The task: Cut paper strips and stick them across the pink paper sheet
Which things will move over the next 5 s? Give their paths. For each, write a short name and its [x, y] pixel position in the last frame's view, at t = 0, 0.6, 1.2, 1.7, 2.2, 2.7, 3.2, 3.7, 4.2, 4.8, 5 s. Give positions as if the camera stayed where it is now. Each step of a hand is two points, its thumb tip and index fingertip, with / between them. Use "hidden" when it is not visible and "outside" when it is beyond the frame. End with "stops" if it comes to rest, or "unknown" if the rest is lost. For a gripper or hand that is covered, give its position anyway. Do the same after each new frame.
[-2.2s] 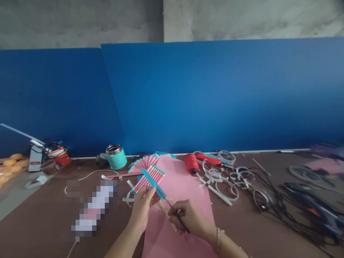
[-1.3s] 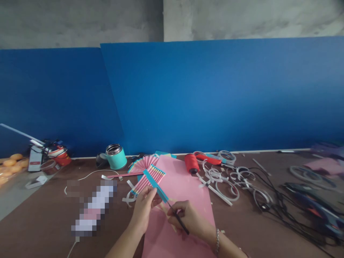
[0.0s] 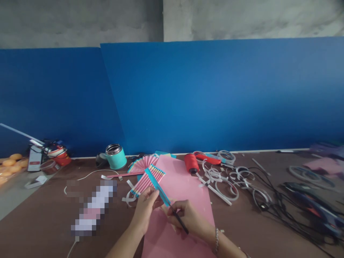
blue paper strip: [157, 186] [157, 186] [159, 190] [159, 190] [160, 192] [161, 193] [161, 195] stops

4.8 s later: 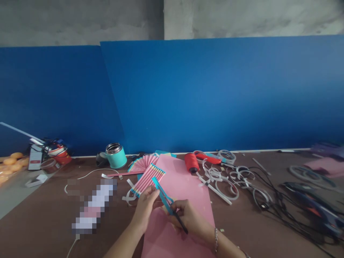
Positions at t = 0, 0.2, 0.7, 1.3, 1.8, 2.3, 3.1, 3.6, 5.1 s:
black-handled scissors: [175, 214] [175, 214] [175, 215] [175, 215] [175, 215] [175, 215] [175, 215] [174, 213] [179, 203]
blue paper strip: [162, 195] [161, 196] [163, 196] [163, 197] [164, 199] [164, 199] [164, 199] [164, 200] [171, 197]
thin blue paper offcut: hidden [168, 196] [170, 196] [170, 195] [170, 197] [171, 195] [171, 196] [160, 187] [160, 187]
right hand: [166, 219]/[168, 217] [167, 220]/[168, 219] [166, 221]/[166, 217] [166, 219]/[168, 218] [167, 222]/[167, 218] [166, 221]/[168, 219] [167, 221]/[168, 219] [167, 219]/[168, 216] [171, 207]/[173, 204]

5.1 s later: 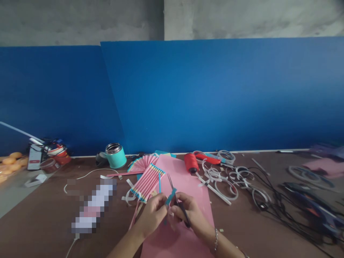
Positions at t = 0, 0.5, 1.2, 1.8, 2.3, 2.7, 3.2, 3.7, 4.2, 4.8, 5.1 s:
black-handled scissors: [179, 203] [186, 195] [182, 198] [174, 213] stops
blue paper strip: [170, 197] [173, 200] [157, 189] [153, 187] stops
left hand: [168, 207]/[171, 209] [166, 204]/[166, 213] [164, 191]/[166, 196] [153, 184]/[155, 184] [153, 183]/[154, 184] [154, 184]/[154, 185] stops
right hand: [170, 207]/[172, 204] [178, 194]/[180, 196] [172, 198]/[176, 202] [171, 224]/[169, 220] [173, 224]/[170, 220] [172, 224]/[171, 221] [172, 223]/[170, 222] [172, 224]/[171, 224] stops

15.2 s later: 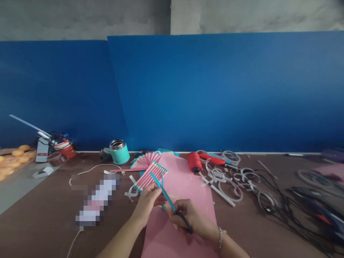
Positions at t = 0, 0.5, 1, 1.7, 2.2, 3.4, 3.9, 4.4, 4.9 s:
blue paper strip: [163, 191] [164, 192] [164, 194] [166, 194] [167, 196] [170, 201] stops

